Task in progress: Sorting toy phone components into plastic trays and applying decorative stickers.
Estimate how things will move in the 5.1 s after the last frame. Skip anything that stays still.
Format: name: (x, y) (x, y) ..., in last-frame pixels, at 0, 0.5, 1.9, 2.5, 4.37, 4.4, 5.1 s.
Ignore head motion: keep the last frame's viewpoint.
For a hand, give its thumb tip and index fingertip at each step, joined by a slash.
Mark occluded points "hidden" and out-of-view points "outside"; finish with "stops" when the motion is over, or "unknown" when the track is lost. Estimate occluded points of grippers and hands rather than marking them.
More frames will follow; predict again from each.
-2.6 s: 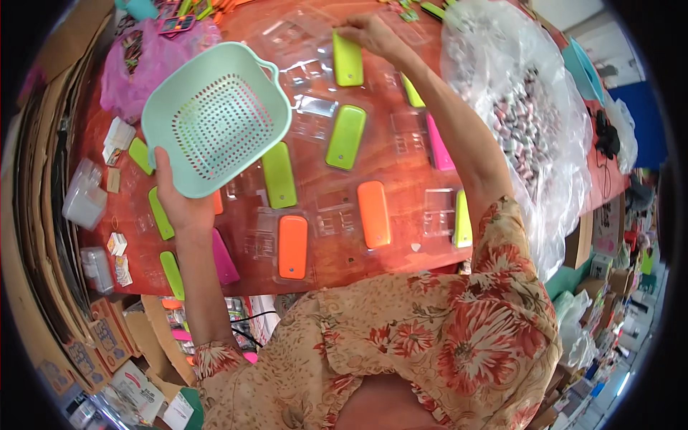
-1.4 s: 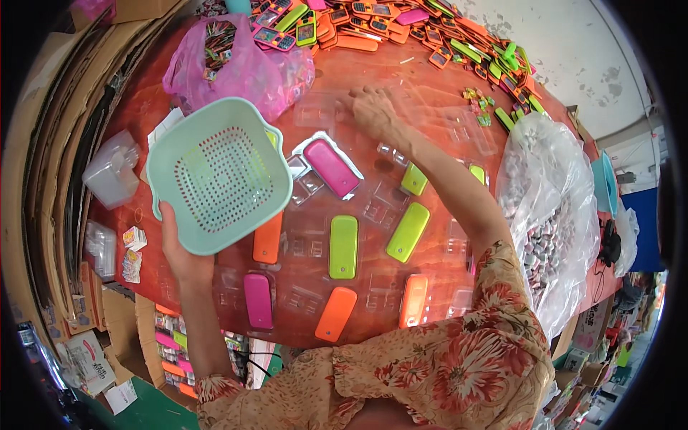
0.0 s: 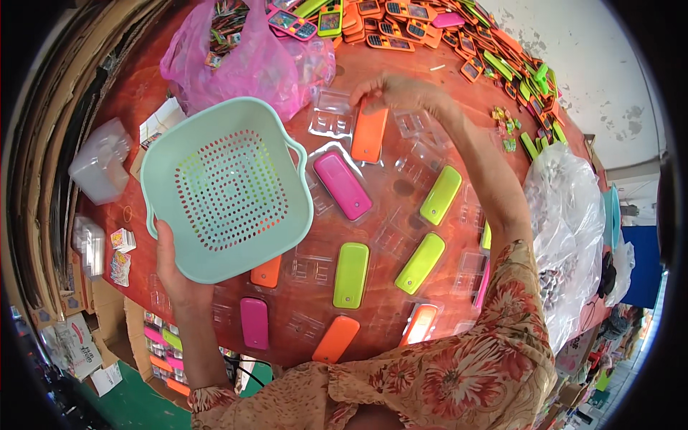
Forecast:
mint green plastic basket: (226, 190) (224, 194) (279, 200) (280, 199) (281, 238) (274, 235) (392, 419)
orange toy phone: hidden hidden hidden (402, 70) (499, 165) (498, 165) (507, 178)
left hand: (159, 227)/(180, 194) (160, 238)/(181, 206) (177, 234)/(202, 205) (184, 231)/(213, 204) (164, 226)/(190, 196) (161, 224)/(185, 196) (334, 333)/(363, 310)
right hand: (367, 115)/(356, 111) (334, 37)/(322, 21) (393, 61)/(390, 58) (398, 74)/(393, 52) (509, 161)/(517, 163) (507, 160)/(515, 162) (395, 389)/(406, 365)

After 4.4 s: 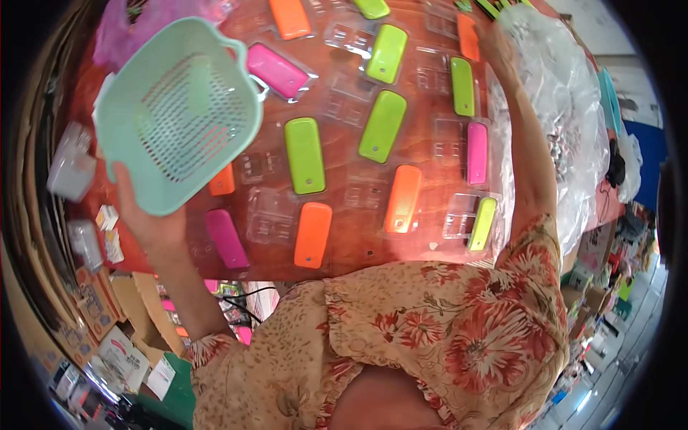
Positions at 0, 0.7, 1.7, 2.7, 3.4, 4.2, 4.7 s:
mint green plastic basket: (177, 115) (360, 245) (564, 243) hidden hidden (558, 213) (558, 213)
stack of colorful stickers: (113, 246) (113, 246) (113, 246) (130, 246) (132, 288) (151, 246) (144, 242)
left hand: (118, 170)/(136, 139) (292, 221)/(326, 192) (237, 212)/(201, 195) (122, 236)/(132, 219) (130, 276)/(130, 261) (153, 226)/(155, 216) (143, 223)/(150, 211)
right hand: (475, 30)/(487, 33) (393, 288)/(394, 252) (558, 185)/(575, 171) (139, 235)/(132, 232) (141, 266)/(138, 255) (139, 111)/(132, 109) (142, 110)/(142, 107)

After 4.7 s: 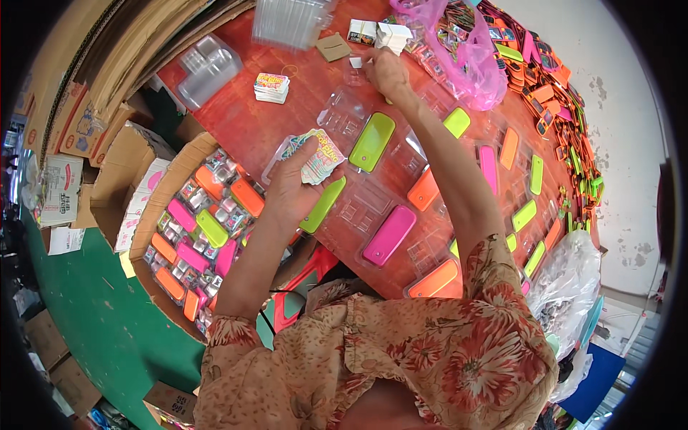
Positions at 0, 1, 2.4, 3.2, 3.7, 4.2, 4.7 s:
stack of colorful stickers: (316, 157) (311, 164) (307, 163) (270, 168) (284, 176) (298, 179) (337, 194)
white-backed sticker card: hidden (340, 143) (361, 106) stops
white-backed sticker card: hidden hidden (329, 153) (336, 130) (316, 151) stops
white-backed sticker card: hidden hidden hidden hidden hidden (385, 170) (380, 193)
left hand: (312, 139)/(320, 139) (318, 155)/(319, 141) (314, 155)/(310, 139) (272, 160)/(270, 146) (286, 168)/(290, 156) (302, 165)/(306, 158) (342, 188)/(350, 173)
right hand: (368, 67)/(368, 64) (351, 147)/(348, 145) (341, 152)/(342, 151) (354, 131)/(350, 126) (327, 162)/(330, 150) (406, 172)/(407, 168) (389, 208)/(395, 199)

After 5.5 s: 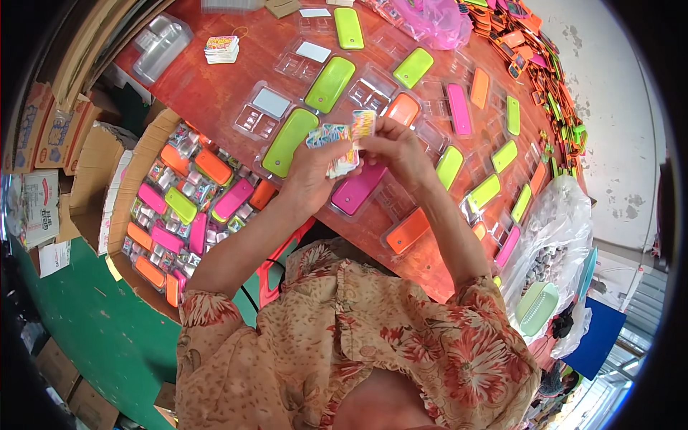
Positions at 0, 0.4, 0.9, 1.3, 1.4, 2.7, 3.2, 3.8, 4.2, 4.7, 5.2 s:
stack of colorful stickers: (333, 148) (333, 191) (329, 122) (347, 114) (343, 111) (363, 73) (394, 83) (407, 86) (412, 101) (422, 107) (428, 131)
white-backed sticker card: (363, 124) (369, 103) (376, 81) stops
white-backed sticker card: hidden hidden hidden (372, 92) (397, 69) (388, 36) stops
left hand: (352, 143)/(351, 130) (341, 185)/(344, 174) (338, 118)/(338, 103) (361, 110)/(359, 98) (356, 107)/(354, 97) (374, 63)/(372, 62) (405, 77)/(402, 75) (418, 82)/(415, 78) (426, 93)/(423, 91) (433, 101)/(432, 100) (448, 125)/(445, 123)
right hand: (367, 141)/(366, 135) (393, 92)/(386, 79) (364, 103)/(368, 96) (382, 102)/(381, 96) (404, 78)/(403, 77) (377, 74)/(376, 68) (458, 68)/(460, 65) (433, 79)/(432, 76) (423, 110)/(426, 102) (430, 113)/(435, 105) (438, 134)/(431, 129)

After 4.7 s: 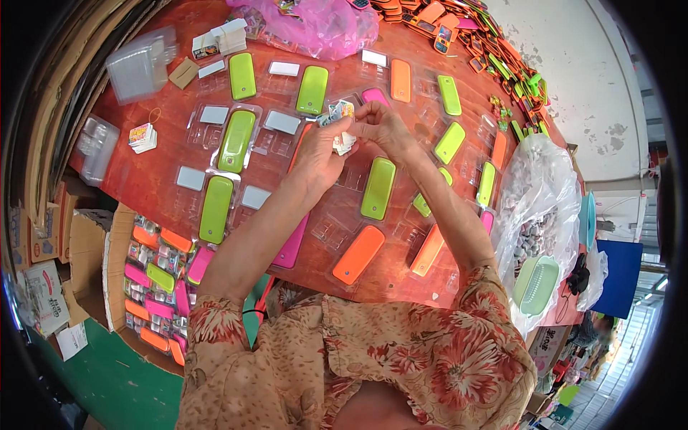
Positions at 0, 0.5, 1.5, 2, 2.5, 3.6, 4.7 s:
stack of colorful stickers: (339, 126) (347, 152) (320, 145) (316, 131) (325, 127) (311, 134) (335, 201)
white-backed sticker card: hidden (364, 136) (340, 110) (337, 105) (350, 109) stops
white-backed sticker card: hidden hidden hidden hidden hidden (367, 133) (350, 152)
left hand: (346, 116)/(349, 114) (363, 139)/(364, 135) (324, 131)/(328, 131) (321, 119)/(327, 120) (327, 109)/(335, 113) (310, 119)/(325, 117) (344, 192)/(353, 185)
right hand: (348, 130)/(355, 118) (359, 150)/(352, 147) (352, 119)/(345, 108) (344, 106)/(341, 95) (367, 71)/(367, 58) (379, 139)/(376, 131) (357, 175)/(357, 177)

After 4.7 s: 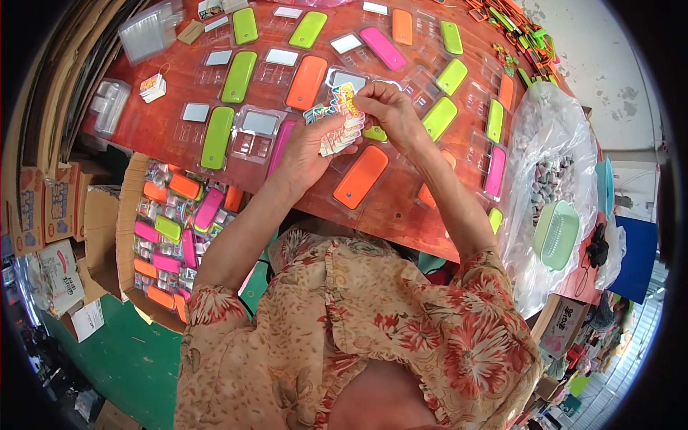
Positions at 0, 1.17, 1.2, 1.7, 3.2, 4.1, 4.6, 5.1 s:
stack of colorful stickers: (335, 126) (268, 127) (271, 130) (274, 131) (342, 179) (334, 180) stops
white-backed sticker card: (346, 99) (317, 106) (317, 106) (312, 102) (341, 130) stops
white-backed sticker card: hidden hidden hidden hidden (421, 135) (426, 84) stops
left hand: (343, 115)/(353, 112) (278, 122)/(285, 116) (276, 123)/(283, 118) (281, 126)/(287, 123) (354, 178)/(359, 173) (344, 178)/(347, 171) stops
right hand: (357, 102)/(357, 105) (359, 114)/(361, 109) (355, 122)/(358, 116) (324, 110)/(331, 100) (431, 135)/(430, 129) (417, 135)/(417, 122) (421, 143)/(423, 133) (421, 142)/(418, 133)

